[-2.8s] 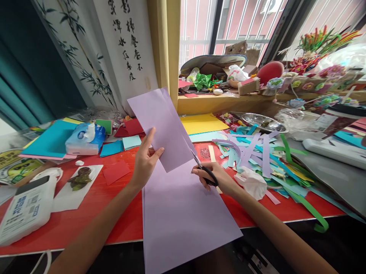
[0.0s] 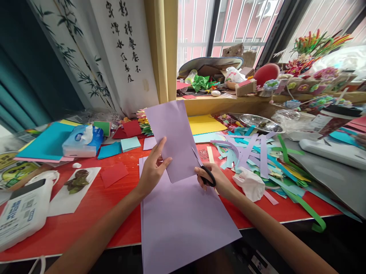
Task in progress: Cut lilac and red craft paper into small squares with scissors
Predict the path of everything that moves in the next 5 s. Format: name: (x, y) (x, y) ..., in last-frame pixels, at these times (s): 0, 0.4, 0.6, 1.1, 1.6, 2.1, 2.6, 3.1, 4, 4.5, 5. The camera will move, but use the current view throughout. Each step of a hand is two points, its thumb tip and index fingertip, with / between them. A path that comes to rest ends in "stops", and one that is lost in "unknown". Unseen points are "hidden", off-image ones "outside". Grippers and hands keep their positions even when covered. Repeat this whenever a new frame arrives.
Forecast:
black-handled scissors: (204, 170) (215, 158) (217, 157) (220, 156) (221, 156) (214, 159) stops
folded lilac paper: (172, 141) (173, 142) (186, 154) (192, 165) (192, 166) (190, 176) (189, 181) (189, 182) (191, 180) (192, 175) (193, 168)
left hand: (171, 157)/(165, 138) (166, 153)/(158, 134) (177, 164)/(176, 144) (182, 173)/(186, 152) (184, 174)/(181, 148) (176, 160)/(172, 142) (176, 162)/(171, 141) (176, 162)/(172, 142) (177, 161)/(175, 147) (179, 164)/(179, 166) (183, 167)/(181, 164)
right hand: (193, 168)/(204, 180) (206, 155)/(201, 157) (208, 153)/(205, 151) (209, 155)/(209, 150) (209, 155)/(210, 150) (202, 160)/(204, 155) (207, 157)/(207, 151) (208, 157)/(208, 148) (204, 159)/(205, 153) stops

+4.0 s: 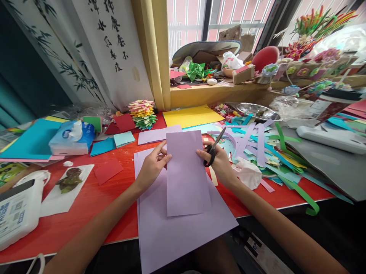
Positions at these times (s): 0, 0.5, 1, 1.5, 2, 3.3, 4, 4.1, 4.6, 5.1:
black-handled scissors: (213, 150) (214, 149) (212, 149) (211, 150) (212, 149) (202, 160) (201, 165) stops
folded lilac paper: (186, 173) (188, 167) (189, 160) (187, 159) (187, 158) (168, 142) stops
left hand: (171, 154)/(169, 140) (174, 157)/(174, 160) (177, 161)/(176, 157) (174, 157)/(174, 158) (175, 158)/(173, 156) (163, 147)/(164, 143) (159, 144)/(160, 141) (160, 145)/(162, 141) (165, 147)/(166, 143) (164, 147)/(165, 142)
right hand: (199, 151)/(201, 145) (202, 149)/(203, 146) (200, 151)/(202, 147) (198, 152)/(200, 147) (198, 152)/(200, 146) (193, 160)/(193, 166) (191, 168)/(201, 178) (191, 167)/(199, 178) (188, 164)/(200, 172) (188, 163)/(198, 173)

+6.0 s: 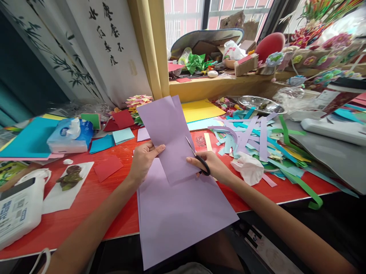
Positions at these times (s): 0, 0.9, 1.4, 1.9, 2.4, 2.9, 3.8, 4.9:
black-handled scissors: (198, 160) (199, 158) (199, 158) (202, 156) (203, 155) (204, 153) (206, 151) (210, 146)
folded lilac paper: (169, 140) (174, 143) (175, 144) (178, 147) (181, 150) (183, 152) (186, 156) (191, 163)
left hand: (166, 145)/(167, 142) (168, 147)/(170, 144) (171, 149)/(172, 146) (173, 151)/(175, 148) (176, 153)/(177, 150) (178, 155)/(179, 152) (180, 159)/(181, 156) (184, 163)/(186, 159)
right hand: (187, 160)/(199, 169) (188, 158)/(203, 165) (188, 158)/(205, 164) (189, 156)/(206, 163) (192, 153)/(206, 162) (192, 153)/(208, 161) (194, 150)/(209, 159) (198, 144)/(207, 156)

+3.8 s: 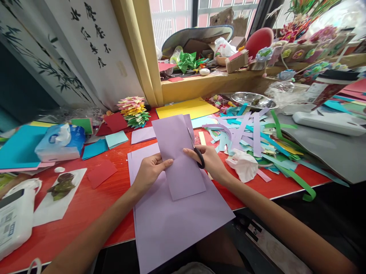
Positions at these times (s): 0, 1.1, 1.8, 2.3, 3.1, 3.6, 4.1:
black-handled scissors: (197, 151) (200, 146) (201, 145) (211, 136) (221, 135) stops
folded lilac paper: (180, 157) (185, 163) (188, 166) (172, 154) (159, 146) (166, 151) (184, 167)
lilac paper strips: hidden hidden (211, 183) (211, 183) (198, 169) (218, 149) (213, 148)
left hand: (174, 160)/(175, 157) (178, 164)/(180, 160) (180, 165)/(182, 163) (167, 154)/(169, 151) (155, 148)/(157, 147) (160, 150)/(161, 148) (161, 151)/(162, 150)
right hand: (186, 151)/(202, 159) (190, 145)/(200, 155) (191, 141)/(199, 153) (216, 135)/(217, 130) (201, 156)/(199, 157) (218, 136)/(219, 134) (177, 146)/(184, 154)

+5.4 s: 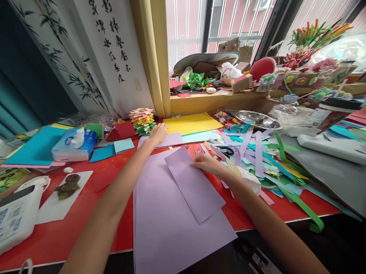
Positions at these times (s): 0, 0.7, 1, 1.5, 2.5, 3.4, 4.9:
folded lilac paper: (194, 183) (195, 175) (181, 182) (193, 156) (186, 208) (179, 220) (178, 223)
left hand: (169, 132)/(170, 131) (171, 151)/(173, 152) (159, 147)/(155, 151) (163, 144)/(176, 149) (175, 170)/(181, 167) (174, 171)/(176, 173) (172, 173)/(173, 175)
right hand: (190, 165)/(199, 168) (189, 151)/(194, 162) (193, 148)/(199, 158) (195, 153)/(193, 153) (209, 175)/(202, 164) (177, 172)/(176, 175) (177, 172)/(174, 178)

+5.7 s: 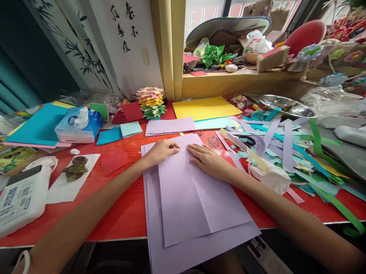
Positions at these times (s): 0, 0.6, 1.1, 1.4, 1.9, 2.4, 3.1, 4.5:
folded lilac paper: (196, 190) (193, 191) (191, 193) (192, 193) (192, 193) (191, 189) (189, 187) (187, 171)
left hand: (180, 150)/(180, 151) (174, 152)/(172, 153) (174, 153)/(172, 154) (174, 153)/(172, 154) (173, 154)/(173, 155) (172, 150)/(170, 149) (170, 155)/(170, 150) (170, 150)/(166, 135)

